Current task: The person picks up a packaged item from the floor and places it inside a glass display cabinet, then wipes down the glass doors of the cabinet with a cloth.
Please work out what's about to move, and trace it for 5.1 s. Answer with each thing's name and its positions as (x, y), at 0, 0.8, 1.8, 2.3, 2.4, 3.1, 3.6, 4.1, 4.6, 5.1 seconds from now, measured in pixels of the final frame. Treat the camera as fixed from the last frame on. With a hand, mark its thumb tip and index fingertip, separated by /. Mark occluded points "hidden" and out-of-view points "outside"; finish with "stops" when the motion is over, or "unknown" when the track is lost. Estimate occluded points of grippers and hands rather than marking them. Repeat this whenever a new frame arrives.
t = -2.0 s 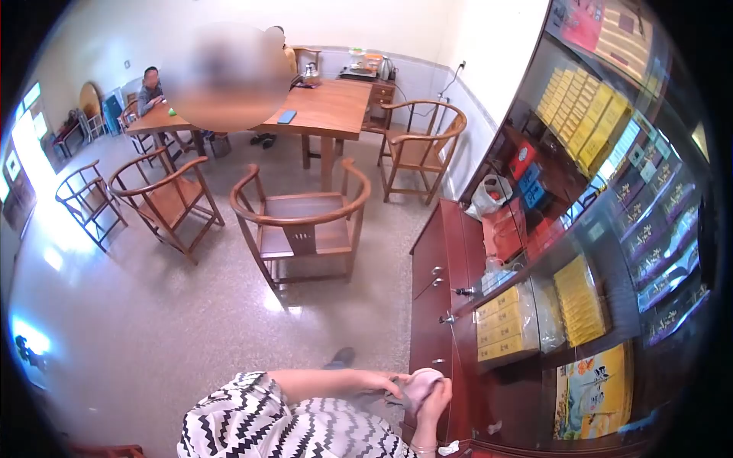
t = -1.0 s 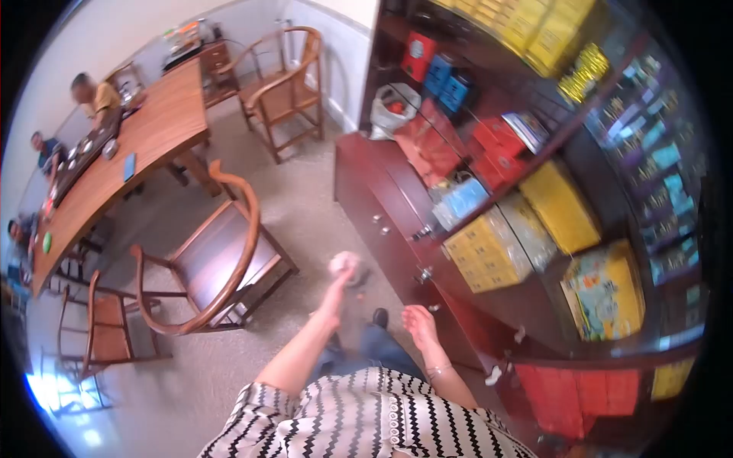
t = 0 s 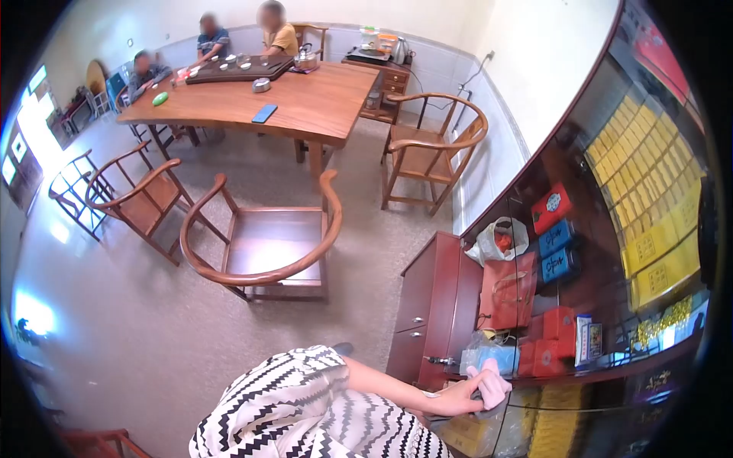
pink cloth: (491, 385) (495, 391) (501, 393) (499, 407) (503, 405) (536, 394) (537, 396) (534, 396) (442, 427) (371, 419)
dark gray cloth: (478, 394) hidden hidden hidden hidden hidden hidden hidden (422, 439) (362, 431)
left hand: (484, 403)/(494, 378) (483, 412)/(503, 384) (483, 416)/(507, 390) (487, 429)/(505, 417) (491, 429)/(511, 412) (524, 420)/(542, 397) (526, 414)/(544, 396) (526, 408)/(543, 394) (433, 437)/(451, 430) (363, 424)/(383, 420)
right hand: (416, 375)/(414, 376) (423, 421)/(421, 420) (413, 397)/(412, 396) (400, 394)/(398, 396) (402, 393)/(403, 398) (415, 394)/(422, 389) (419, 393)/(424, 389) (406, 408)/(406, 406) (309, 444)/(308, 444) outside

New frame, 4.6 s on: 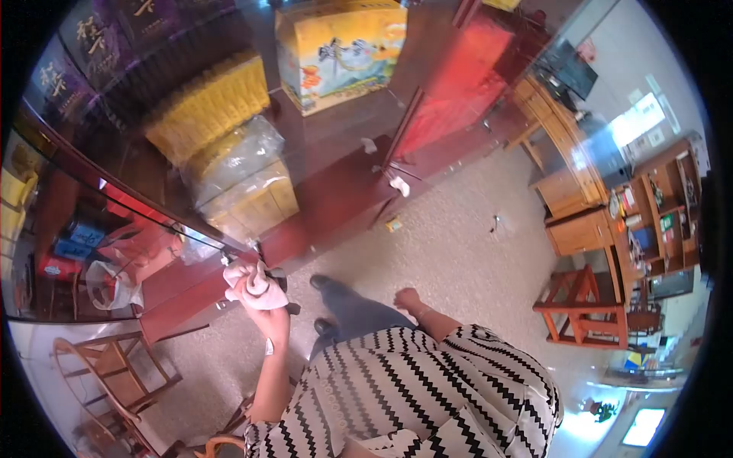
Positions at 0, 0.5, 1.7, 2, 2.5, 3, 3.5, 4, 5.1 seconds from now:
pink cloth: (255, 285) (311, 325) (410, 314) (403, 319) (407, 321) (417, 331) (396, 335) (391, 339) (410, 316)
dark gray cloth: (282, 293) (329, 320) (431, 304) (417, 308) (422, 311) (419, 323) (415, 336) (412, 343) (406, 337)
small yellow packet: (393, 224) (393, 224) (390, 226) (395, 223) (389, 297) (468, 263) (486, 265) (457, 257) (372, 196)
left hand: (273, 282)/(253, 272) (322, 325)/(302, 315) (419, 309)/(412, 312) (404, 311)/(400, 309) (414, 317)/(407, 319) (422, 326)/(408, 336) (403, 327)/(386, 338) (400, 335)/(381, 344) (426, 312)/(402, 321)
right hand: (394, 300)/(395, 300) (430, 284)/(429, 284) (402, 234)/(393, 222) (400, 230)/(390, 219) (393, 299)/(387, 293) (467, 266)/(464, 260) (491, 270)/(488, 258) (467, 260)/(460, 254) (383, 201)/(382, 188)

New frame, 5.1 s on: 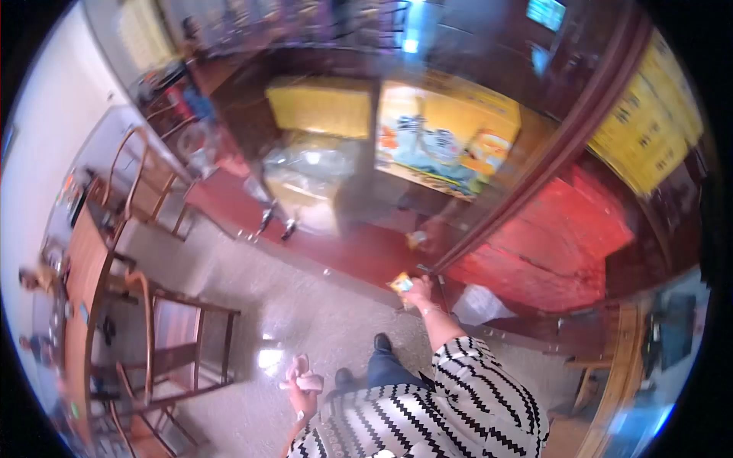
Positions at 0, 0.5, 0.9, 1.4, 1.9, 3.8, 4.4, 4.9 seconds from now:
pink cloth: (304, 374) (285, 374) (319, 363) (387, 411) (391, 398) (454, 457) (478, 453) (520, 438)
small yellow packet: (402, 285) (384, 354) (426, 428) (487, 440) (544, 396) (602, 275) stops
crumpled white tissue: hidden hidden hidden hidden (536, 416) (587, 372) (600, 406) hidden
left hand: (316, 387)/(295, 370) (298, 375)/(293, 367) (331, 372)/(319, 355) (410, 413)/(410, 398) (408, 400)/(391, 385) (465, 456)/(466, 448) (496, 438)/(493, 430) (528, 437)/(514, 435)
right hand: (400, 295)/(412, 286) (391, 358)/(385, 356) (429, 437)/(428, 432) (492, 447)/(488, 442) (548, 409)/(544, 400) (588, 376)/(590, 368) (600, 410)/(601, 411) (620, 367)/(621, 361)

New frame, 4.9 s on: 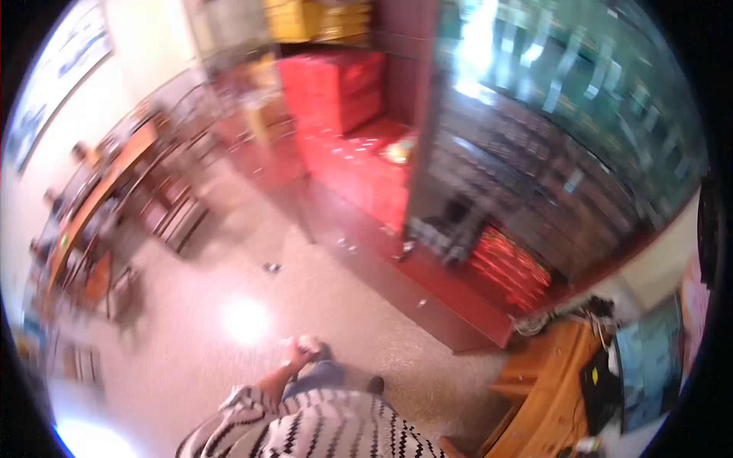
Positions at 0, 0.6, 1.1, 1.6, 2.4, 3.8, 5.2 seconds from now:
pink cloth: (306, 346) (333, 333) (303, 299) (253, 288) (191, 261) (141, 168) (142, 169)
dark gray cloth: hidden (338, 347) (312, 316) (265, 288) (252, 187) (232, 93) (105, 9)
left hand: (314, 351)/(302, 338) (341, 341)/(330, 332) (311, 304)/(311, 294) (257, 283)/(262, 282) (189, 261)/(192, 258) (140, 161)/(136, 165) (144, 159)/(143, 165)
right hand: (470, 317)/(477, 313) (438, 364)/(440, 357) (341, 317)/(340, 310) (260, 297)/(260, 283) (259, 192)/(252, 182) (237, 103)/(238, 97) (126, 9)/(114, 10)

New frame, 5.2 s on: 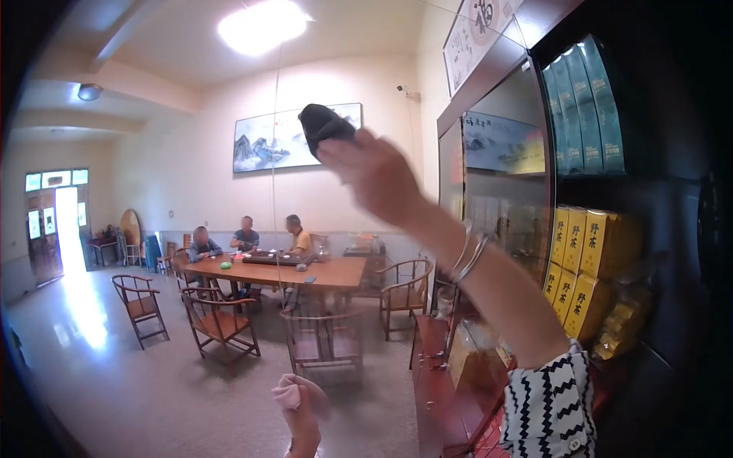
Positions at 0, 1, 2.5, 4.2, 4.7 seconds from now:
pink cloth: (291, 393) (297, 415) (249, 427) (422, 1) (489, 60)
dark gray cloth: (324, 128) (364, 26) (253, 453) hidden hidden
left hand: (302, 388)/(298, 387) (306, 406)/(306, 408) outside/(281, 423) (298, 385)/(290, 374) unknown
right hand: (363, 157)/(340, 142) (389, 59)/(359, 42) outside/(291, 453) (352, 1)/outside unknown

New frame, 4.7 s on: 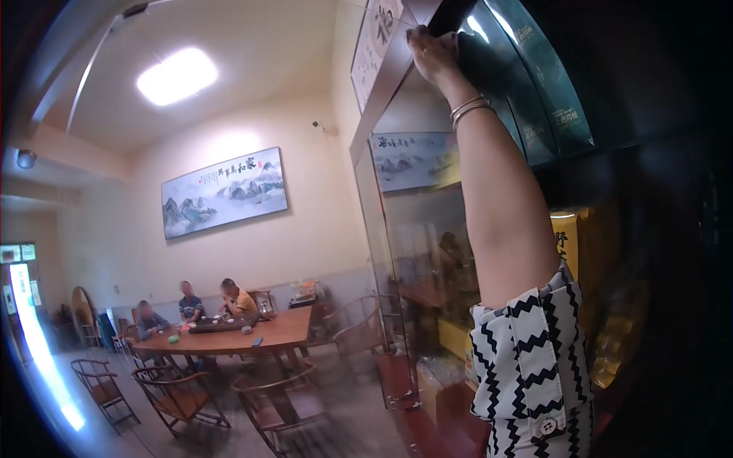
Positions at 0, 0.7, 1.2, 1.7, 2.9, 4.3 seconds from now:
pink cloth: (348, 42) (469, 142) (490, 246) (495, 341) (418, 151) (361, 176)
dark gray cloth: hidden outside (198, 450) (210, 421) (206, 430) (205, 432)

